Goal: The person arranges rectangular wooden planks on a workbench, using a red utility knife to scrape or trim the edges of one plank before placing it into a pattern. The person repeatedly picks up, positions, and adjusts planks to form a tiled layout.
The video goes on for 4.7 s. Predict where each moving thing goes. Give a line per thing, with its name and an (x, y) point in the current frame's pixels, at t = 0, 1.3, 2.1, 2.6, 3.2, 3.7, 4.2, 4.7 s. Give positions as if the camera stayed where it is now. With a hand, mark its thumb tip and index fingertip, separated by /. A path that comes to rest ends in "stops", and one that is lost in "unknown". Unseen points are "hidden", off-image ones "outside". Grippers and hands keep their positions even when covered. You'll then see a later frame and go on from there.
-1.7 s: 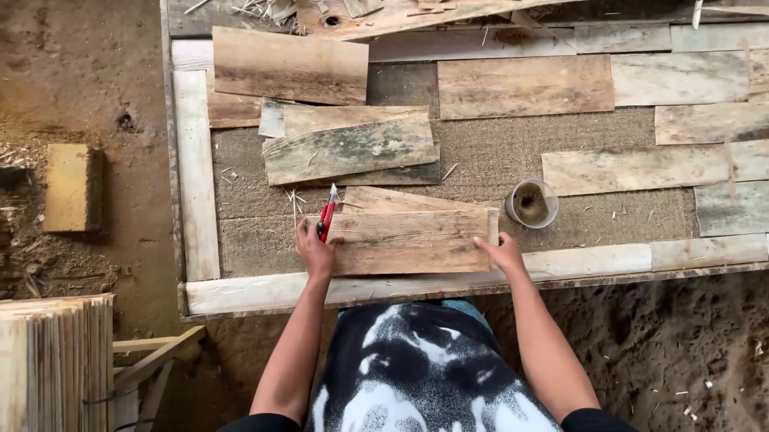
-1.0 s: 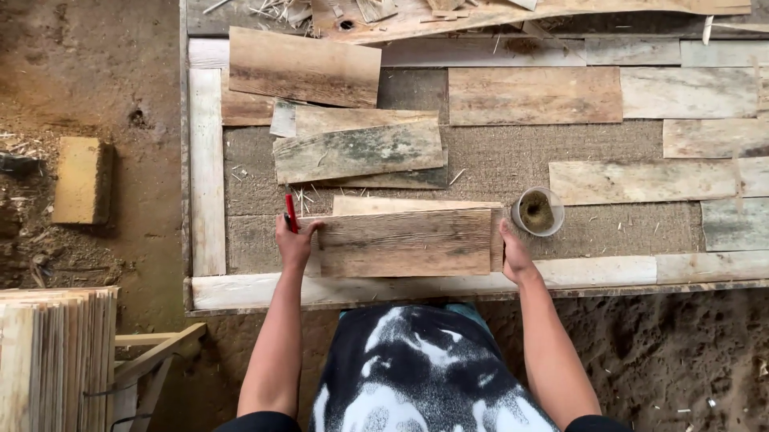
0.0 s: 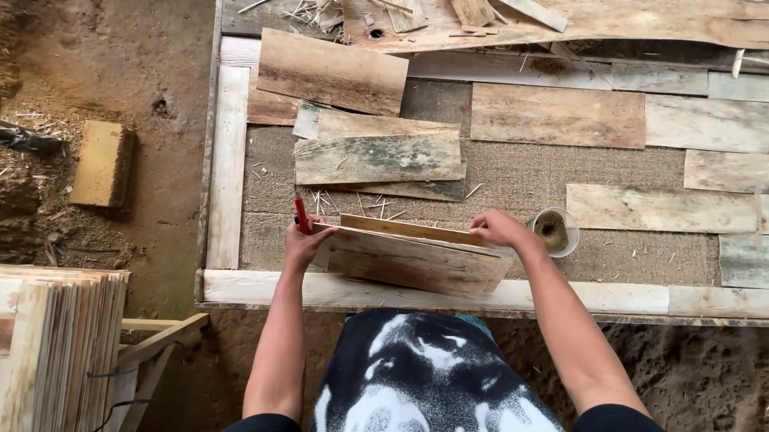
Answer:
red utility knife: (302, 215) (286, 208) (299, 195) (298, 196) (313, 211) (345, 195) (405, 213) (492, 242)
clear plastic cup: (554, 233) (554, 233) (554, 233) (552, 231) (519, 144) stops
tan wooden plank: (411, 263) (411, 258) (409, 253) (416, 250) (434, 237) (455, 240) (528, 239) (595, 261)
long plank with orange knot: (411, 241) (415, 233) (419, 218) (418, 212) (422, 203) (455, 205) (404, 229) (404, 229)
two-tone tan and grey plank: (412, 229) (375, 160) stops
left hand: (336, 232)/(310, 232) (332, 229)/(304, 231) (332, 223)/(308, 222) (334, 222)/(311, 222) (353, 230)/(331, 233) (373, 216)/(353, 217) (427, 224)/(423, 219) (516, 247)/(503, 259)
right hand: (469, 238)/(464, 239) (468, 164)/(469, 150) (475, 246)/(507, 234) (563, 245)/(567, 251) (546, 197)/(548, 201) (539, 259)/(552, 266) (605, 274)/(617, 275) (663, 282)/(675, 278)

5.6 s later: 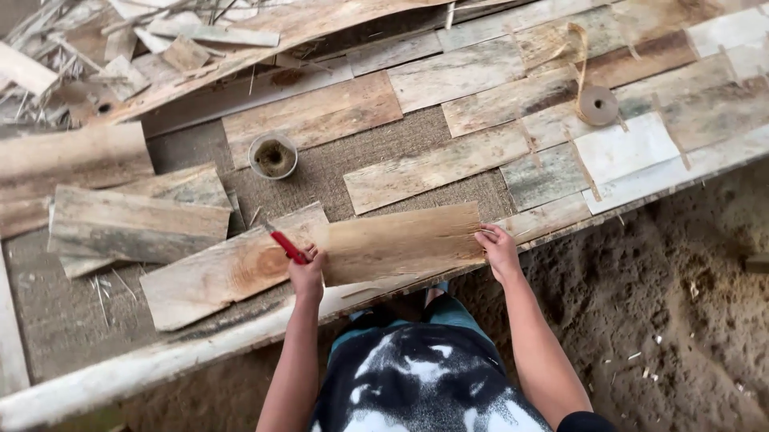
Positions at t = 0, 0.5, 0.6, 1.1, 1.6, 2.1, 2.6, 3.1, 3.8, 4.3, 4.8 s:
red utility knife: (287, 245) (347, 232) (350, 231) (361, 238) (365, 237) (350, 246) (273, 317) (232, 300) (146, 325) (160, 352) (283, 267)
tan wooden plank: (402, 244) (435, 219) (436, 218) (430, 218) (436, 217) (431, 211) (305, 217) (121, 212) stops
long plank with orange knot: (237, 268) (237, 268) (237, 268) (237, 268) (237, 268) (237, 268) (237, 268) (237, 268) (254, 263) (295, 268) (401, 224)
left hand: (323, 250)/(310, 259) (375, 243)/(369, 249) (375, 242)/(371, 247) (377, 254)/(370, 252) (385, 251)/(377, 245) (371, 248)/(363, 244) (284, 308)/(295, 305) (239, 305)/(237, 304) (161, 312)/(164, 316) (175, 329)/(182, 331) (318, 264)/(304, 277)
right hand: (473, 235)/(478, 226) (508, 207)/(508, 199) (510, 204)/(512, 194) (505, 210)/(502, 200) (511, 207)/(509, 200) (496, 192)/(498, 189) (371, 203)/(373, 195) (278, 224)/(291, 203) (326, 218)/(329, 215) (382, 216)/(377, 218) (485, 207)/(486, 193)

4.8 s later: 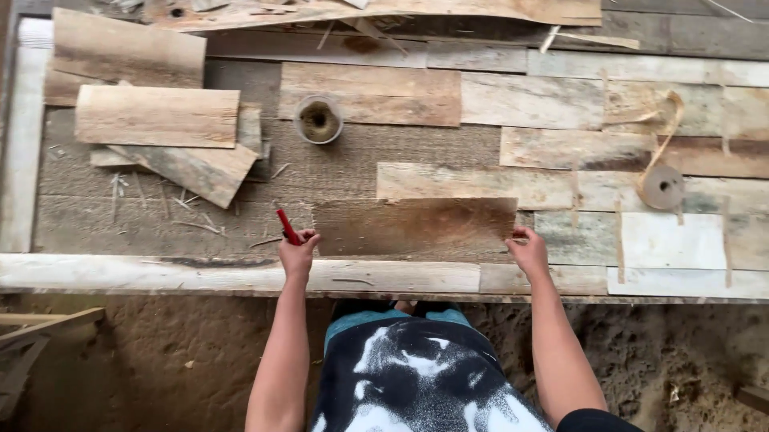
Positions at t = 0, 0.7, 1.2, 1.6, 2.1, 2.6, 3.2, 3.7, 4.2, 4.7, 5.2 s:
red utility knife: (287, 226) (325, 219) (276, 217) (205, 233) (178, 232) (188, 216) (139, 216) (202, 206) (340, 208) (378, 210) (382, 211)
tan wooden plank: (157, 116) (157, 116) (157, 116) (157, 116) (157, 116) (156, 97) (166, 133) stops
long plank with orange knot: (415, 228) (442, 230) (303, 216) (144, 112) (141, 95) (132, 81) (150, 98) stops
two-tone tan and grey plank: (186, 164) (186, 164) (186, 164) (186, 164) (170, 152) (122, 94) (201, 144) (310, 210) (432, 232) (461, 228) (466, 228)
left hand: (321, 236)/(304, 243) (351, 236)/(342, 239) (271, 232)/(268, 228) (205, 245)/(203, 245) (184, 248)/(182, 242) (194, 229)/(192, 221) (168, 219)/(166, 218) (235, 205)/(222, 220) (361, 230)/(349, 230) (391, 236)/(380, 231) (393, 233)/(388, 227)
right hand: (503, 242)/(510, 229) (520, 245)/(529, 240) (399, 214)/(404, 206) (262, 131)/(271, 126) (235, 157)/(258, 158) (230, 74)/(238, 84) (301, 125)/(301, 127) (403, 200)/(404, 197) (504, 233)/(512, 229) (529, 238)/(533, 233) (530, 233)/(535, 231)

